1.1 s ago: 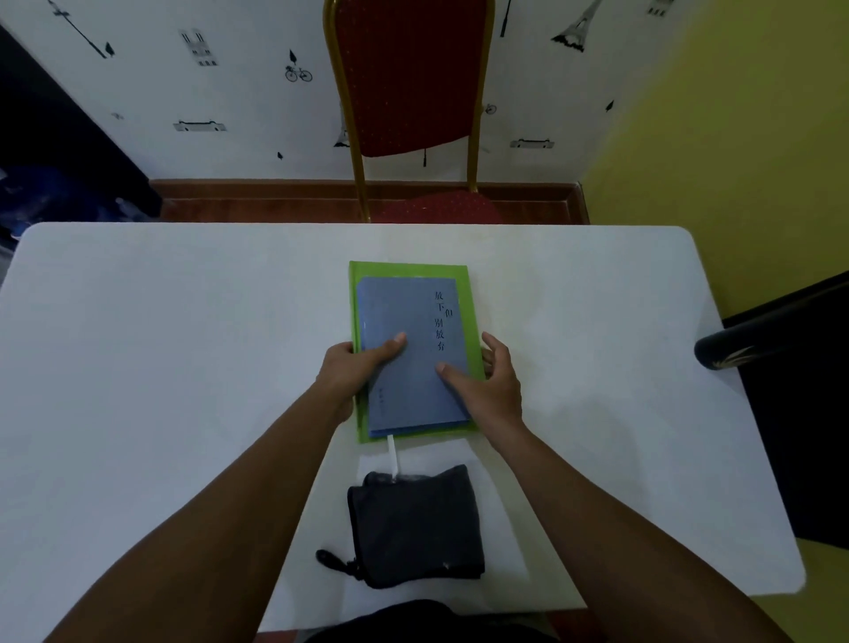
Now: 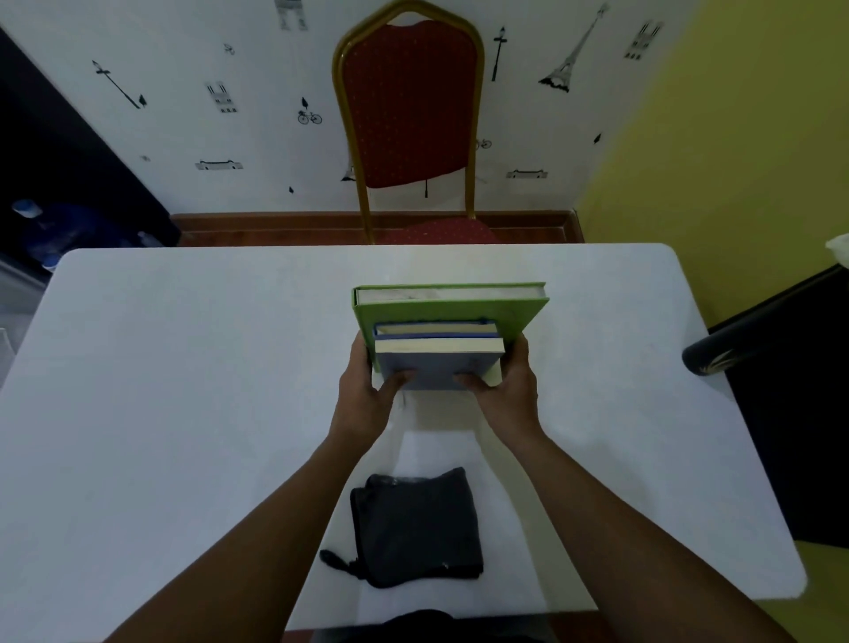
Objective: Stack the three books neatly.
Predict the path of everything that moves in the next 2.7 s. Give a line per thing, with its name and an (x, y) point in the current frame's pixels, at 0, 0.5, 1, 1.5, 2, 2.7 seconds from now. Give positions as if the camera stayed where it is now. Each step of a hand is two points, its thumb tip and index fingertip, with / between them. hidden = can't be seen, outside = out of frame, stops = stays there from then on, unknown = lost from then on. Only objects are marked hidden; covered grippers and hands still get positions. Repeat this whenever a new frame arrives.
stack of blue and green books: (439, 345) (440, 339) (490, 351) (615, 386) (626, 383) (641, 382)
left hand: (410, 372)/(384, 328) (407, 366)/(384, 325) (464, 358)/(443, 347) (593, 393)/(566, 384) (598, 389)/(572, 394) (592, 367)/(570, 343)
right hand: (456, 378)/(495, 334) (450, 375)/(499, 328) (514, 370)/(538, 342) (644, 397)/(654, 380) (658, 388)/(686, 374) (657, 383)/(666, 347)

